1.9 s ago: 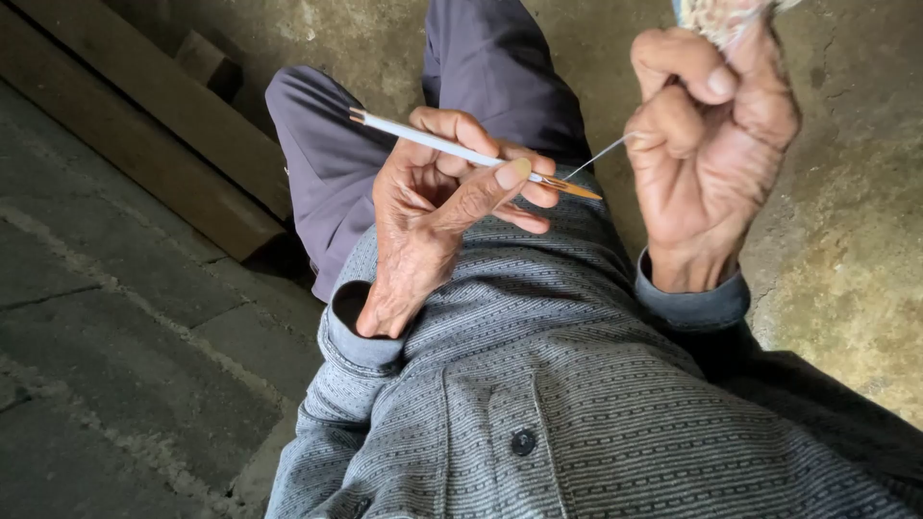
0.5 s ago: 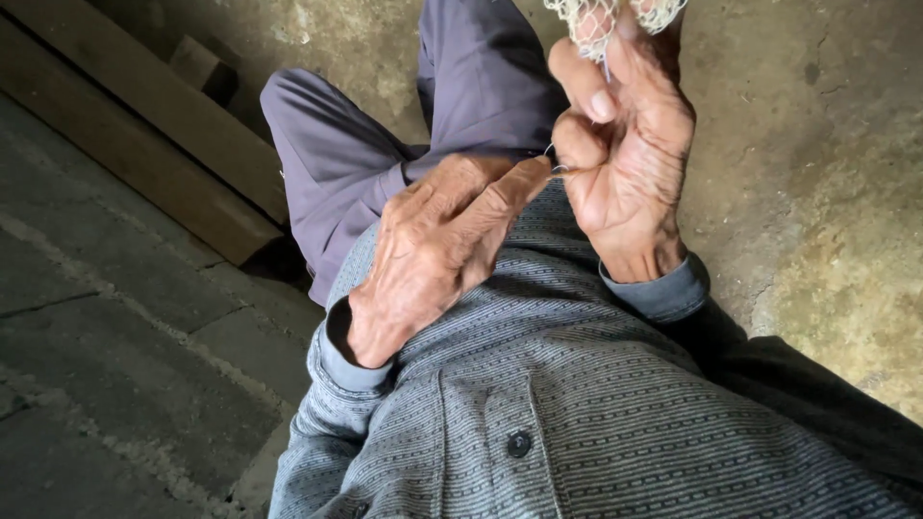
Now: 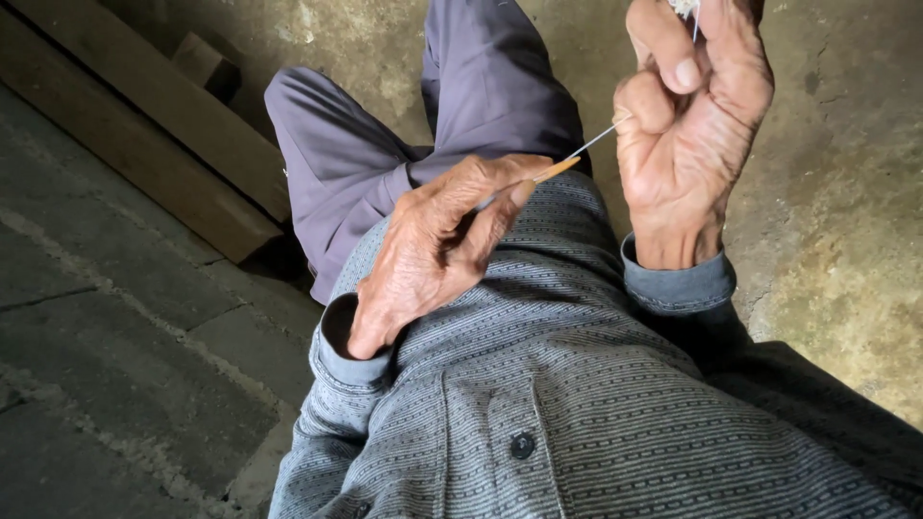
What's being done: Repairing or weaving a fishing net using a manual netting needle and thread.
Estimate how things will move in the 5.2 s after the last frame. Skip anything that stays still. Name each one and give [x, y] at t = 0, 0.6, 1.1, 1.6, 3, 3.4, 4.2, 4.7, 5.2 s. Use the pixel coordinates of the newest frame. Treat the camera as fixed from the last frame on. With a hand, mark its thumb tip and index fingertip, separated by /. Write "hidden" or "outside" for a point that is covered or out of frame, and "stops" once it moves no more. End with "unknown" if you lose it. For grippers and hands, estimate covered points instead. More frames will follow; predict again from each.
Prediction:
white and orange netting needle: [505, 192] [537, 193] [550, 202] [545, 204] [486, 235] [370, 251] [391, 8] [485, 44] [493, 102]
cream fishing net: [687, 7] outside [688, 12] [690, 17] outside outside outside outside outside
left hand: [530, 200]/[553, 161] [496, 236]/[557, 170] [513, 215]/[578, 174] [471, 265]/[583, 169] [473, 258]/[497, 214] [329, 292]/[359, 250] [402, 29]/[449, 22] [576, 62]/[557, 13] [577, 96]/[569, 75]
right hand: [711, 3]/[729, 43] [709, 3]/[728, 17] [709, 8]/[740, 35] [712, 12]/[741, 43] [643, 29]/[638, 16] [613, 52]/outside [687, 21]/outside outside outside

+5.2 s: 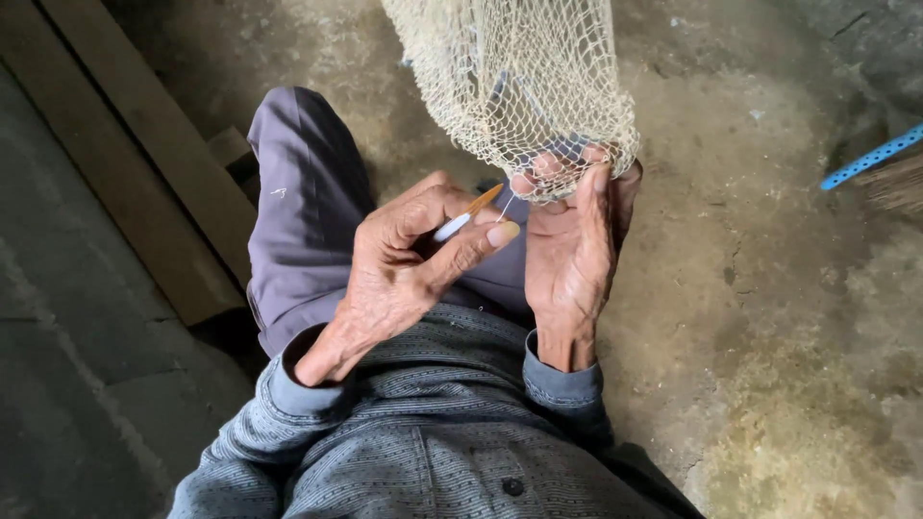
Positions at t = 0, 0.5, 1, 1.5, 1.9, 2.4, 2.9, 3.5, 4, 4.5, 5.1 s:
white and orange netting needle: [450, 228] [386, 191] [385, 198] [404, 209] [401, 213] [433, 252] [436, 253] [433, 257] [444, 266] [433, 272] [439, 312]
cream fishing net: [522, 87] [523, 119] [523, 118] [532, 132] [523, 134] [532, 137] [534, 142] [518, 143] stops
left hand: [505, 236]/[501, 222] [447, 187]/[444, 189] [444, 196]/[446, 191] [461, 212]/[454, 213] [459, 212]/[439, 223] [476, 260]/[490, 242] [482, 259]/[495, 242] [477, 264]/[494, 246] [481, 272]/[501, 253] [464, 276]/[488, 257] [486, 290]/[500, 274]
right hand: [600, 171]/[595, 165] [565, 198]/[581, 184] [559, 199]/[586, 177] [559, 209]/[566, 190] [552, 200]/[565, 201] [563, 198]/[576, 205] [562, 209]/[580, 198] [527, 234]/[566, 182] [527, 233]/[565, 180] [525, 231]/[562, 180] [507, 250]/[563, 177]

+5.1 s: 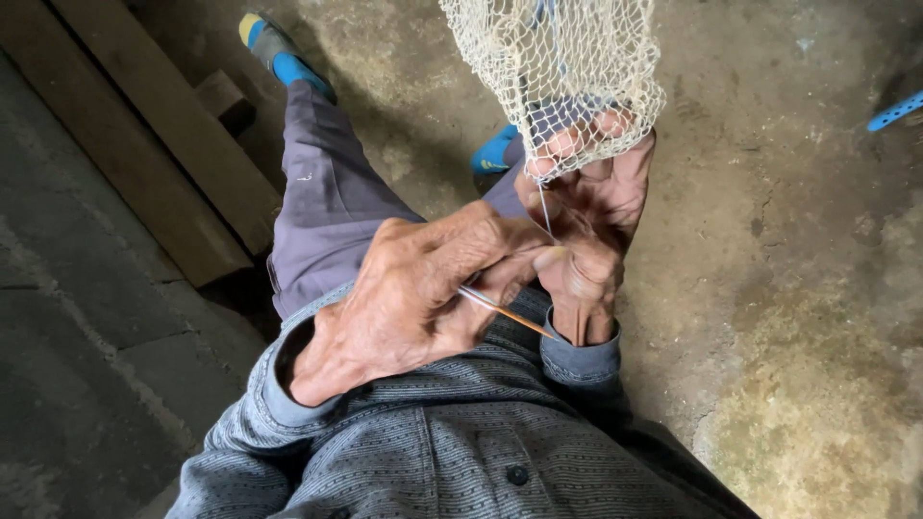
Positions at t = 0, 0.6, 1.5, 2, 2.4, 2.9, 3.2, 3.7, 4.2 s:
white and orange netting needle: [473, 296] [511, 304] [485, 223] [480, 164] [480, 166] [476, 166] [479, 165] stops
left hand: [533, 270]/[548, 248] [575, 286]/[598, 257] [431, 204]/[431, 234] [437, 157]/[471, 148] [445, 161]/[473, 149] [446, 161]/[468, 149] [444, 163]/[467, 139] [442, 153]/[478, 141] [470, 164]/[485, 147]
right hand: [540, 210]/[610, 120] [626, 194]/[627, 125] [555, 179]/[639, 131] [561, 178]/[633, 124] [555, 174]/[616, 123] [548, 181]/[612, 132] [546, 174]/[598, 137] [540, 174]/[590, 138] [538, 180]/[595, 125]

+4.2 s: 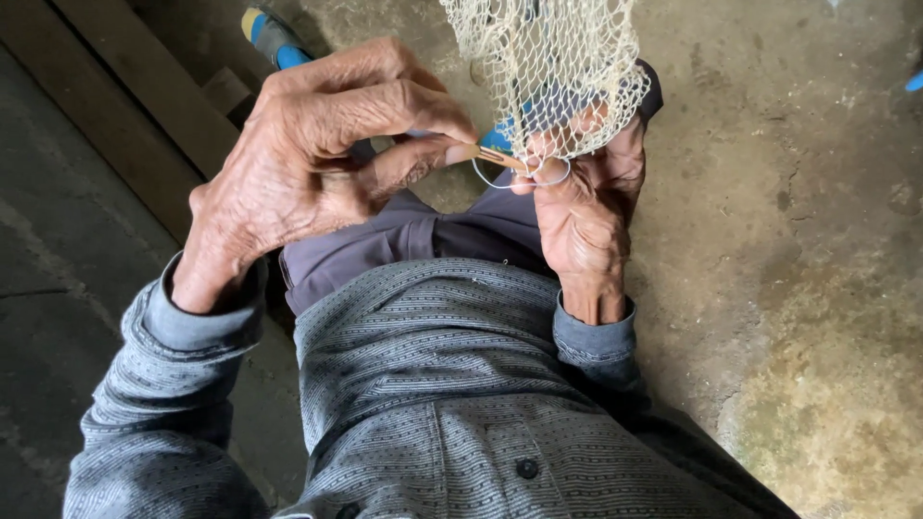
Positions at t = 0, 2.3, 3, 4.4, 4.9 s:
white and orange netting needle: [473, 150] [500, 200] [394, 276] [402, 251] [396, 243]
cream fishing net: [551, 66] [531, 80] [546, 76] [542, 87] [542, 94]
left hand: [461, 156]/[476, 137] [543, 302]/[555, 305] [410, 305]/[422, 267] [491, 219]/[490, 204] [485, 213]/[481, 209]
right hand: [541, 166]/[599, 105] [605, 100]/[507, 79] [521, 151]/[570, 115] [514, 158]/[580, 136] [516, 157]/[573, 127]

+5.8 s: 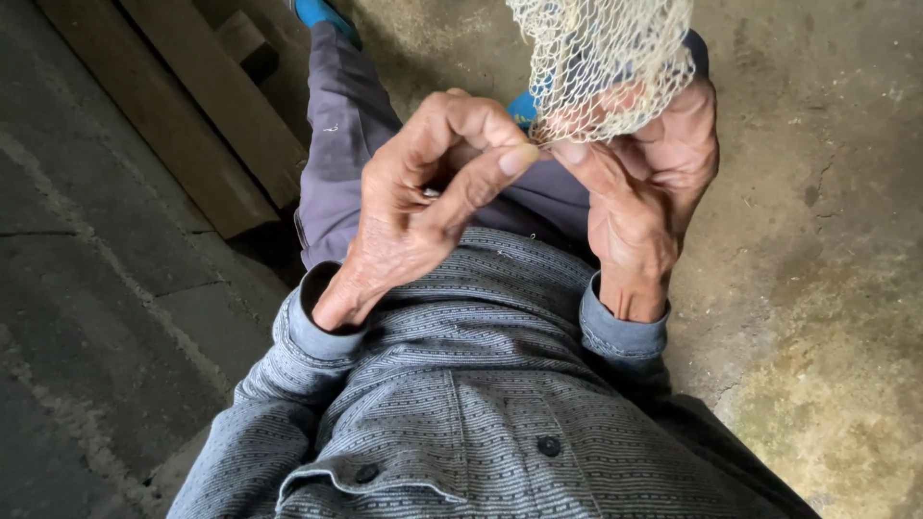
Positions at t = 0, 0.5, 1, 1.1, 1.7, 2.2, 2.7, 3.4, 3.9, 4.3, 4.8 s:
white and orange netting needle: [431, 193] [410, 191] [401, 194] [401, 192] [404, 171] [405, 164] [406, 161] [373, 238] [349, 293] hidden hidden
cream fishing net: [606, 61] [613, 59] [625, 57] [624, 58] [617, 66] [610, 75] [611, 80] [605, 84] [620, 78] [622, 54] [637, 43]
left hand: [517, 163]/[512, 143] [497, 165]/[487, 151] [485, 163]/[475, 149] [482, 163]/[475, 148] [496, 130]/[482, 126] [501, 119]/[488, 118] [497, 115]/[486, 114] [470, 175]/[470, 142] [274, 315]/[85, 258] [176, 333]/[259, 316] [342, 270]/[345, 306]
right hand: [566, 143]/[637, 91] [593, 127]/[650, 78] [608, 116]/[657, 84] [609, 117]/[657, 81] [566, 154]/[662, 42] [543, 163]/[656, 51] [541, 165]/[655, 66] [543, 166]/[665, 77] [573, 156]/[677, 56] [588, 153]/[675, 46] [612, 134]/[676, 80]

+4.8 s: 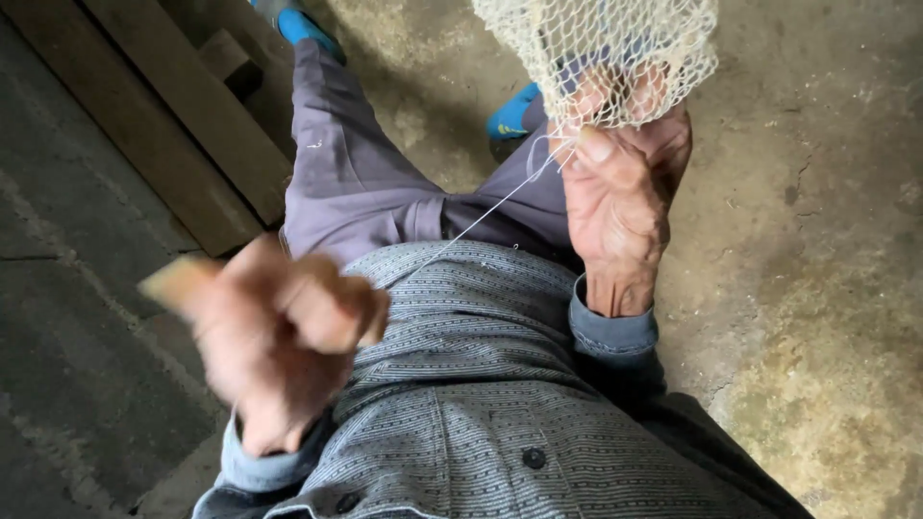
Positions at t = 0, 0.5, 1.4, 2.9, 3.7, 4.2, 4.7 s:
white and orange netting needle: hidden hidden [470, 313] [472, 334] [425, 414] [363, 466] [313, 418]
cream fishing net: [606, 55] [597, 65] [601, 69] [596, 42] [619, 47] [598, 46] [595, 35]
left hand: [325, 285]/[328, 320] [494, 239]/[514, 226] [498, 329]/[516, 323] [511, 326]/[551, 317] [464, 397]/[516, 375] [416, 442]/[500, 409] [328, 426]/[442, 370]
right hand: [587, 142]/[645, 89] [568, 150]/[637, 53] [582, 147]/[633, 69] [579, 122]/[627, 65] [592, 128]/[664, 55] [578, 125]/[645, 47] [592, 105]/[626, 52]

